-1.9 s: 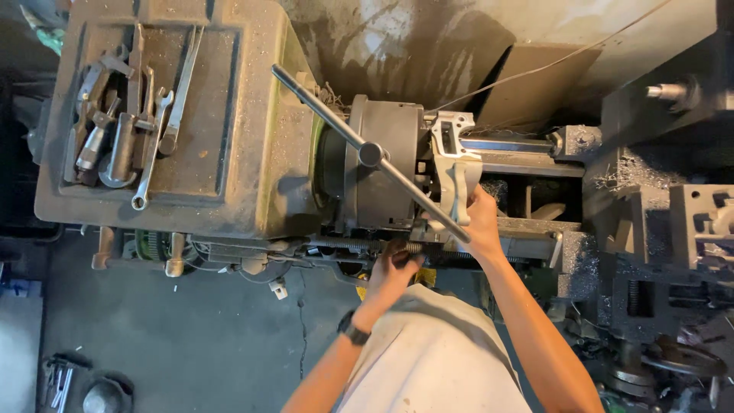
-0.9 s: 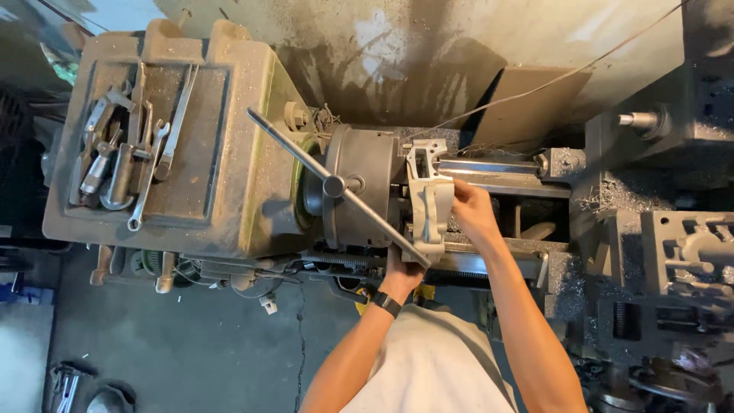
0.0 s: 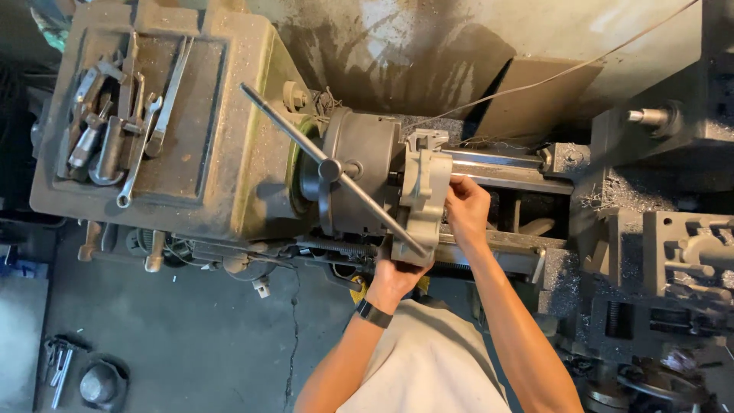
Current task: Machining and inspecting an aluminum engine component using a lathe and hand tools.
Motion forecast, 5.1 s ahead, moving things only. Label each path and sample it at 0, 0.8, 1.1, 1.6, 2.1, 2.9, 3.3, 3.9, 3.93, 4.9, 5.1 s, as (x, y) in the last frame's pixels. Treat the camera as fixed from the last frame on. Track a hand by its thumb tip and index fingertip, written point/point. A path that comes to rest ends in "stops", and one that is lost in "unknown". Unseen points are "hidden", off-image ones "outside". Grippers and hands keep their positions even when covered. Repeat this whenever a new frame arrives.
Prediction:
aluminum engine crankcase half: (422, 195) (434, 196) (429, 196) (418, 197) (421, 195) (425, 197) (424, 201) (427, 178) (427, 176) (421, 188) (423, 188)
T-handle chuck key: (331, 170) (331, 170) (331, 170) (331, 170) (328, 174) (354, 164) (333, 166) (270, 158) (263, 158) (339, 146) (341, 161)
left hand: (391, 233)/(411, 226) (395, 232)/(418, 226) (392, 231)/(418, 225) (387, 239)/(410, 236) (361, 229)/(386, 216) (315, 149)/(341, 94) (255, 173)/(259, 148) (237, 104)/(251, 103) (236, 104)/(249, 102) (320, 45)/outside (366, 168)/(356, 101)
right hand: (441, 183)/(439, 177) (433, 217)/(439, 190) (420, 229)/(430, 193) (426, 212)/(437, 183) (426, 213)/(436, 187) (436, 213)/(437, 189) (433, 215)/(435, 194) (432, 206)/(450, 177) (433, 206)/(451, 177) (433, 205)/(443, 181) (432, 205)/(440, 182)

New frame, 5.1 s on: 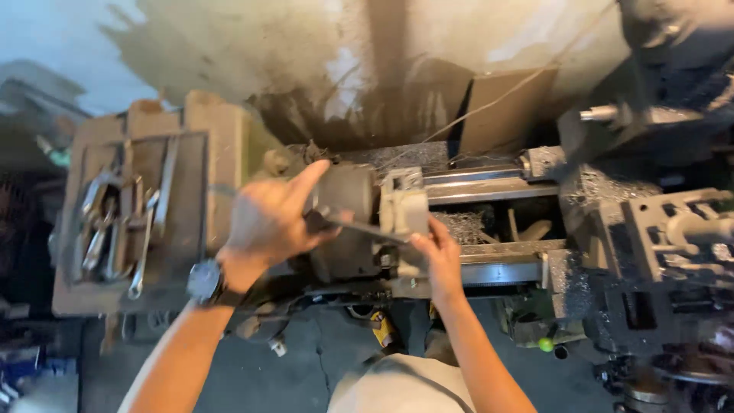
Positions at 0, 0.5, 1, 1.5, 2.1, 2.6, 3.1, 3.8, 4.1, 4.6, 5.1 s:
T-handle chuck key: (318, 219) (325, 380) hidden hidden hidden hidden hidden hidden hidden hidden hidden
left hand: (341, 221)/(321, 164) (336, 385)/(333, 373) (374, 270)/(372, 270) (384, 309)/(368, 290) (429, 295)/(404, 273) (441, 299)/(406, 267) (435, 287)/(395, 269) stops
right hand: (415, 239)/(420, 214) (425, 239)/(420, 221) (414, 236)/(410, 215) (412, 240)/(413, 216) (417, 239)/(420, 213) (431, 231)/(420, 212) (427, 212)/(420, 207) (416, 218)/(415, 214) (418, 226)/(412, 207) (421, 209)/(417, 213) (427, 220)/(425, 202)

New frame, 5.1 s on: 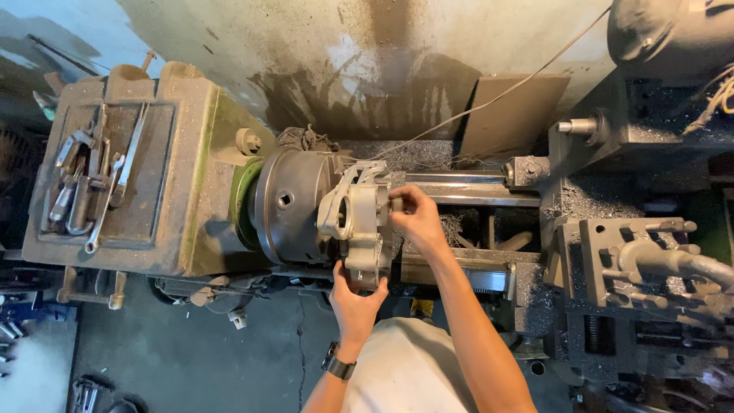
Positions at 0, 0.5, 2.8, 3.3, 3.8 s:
aluminum engine crankcase half: (356, 223) (367, 222) hidden hidden (273, 402)
small steel nut: (397, 204) hidden (121, 159) (66, 206) hidden
right hand: (387, 214)/(390, 195) (384, 219)/(385, 197) (127, 168)/(139, 154) (127, 229)/(129, 217) (330, 407)/(333, 396)

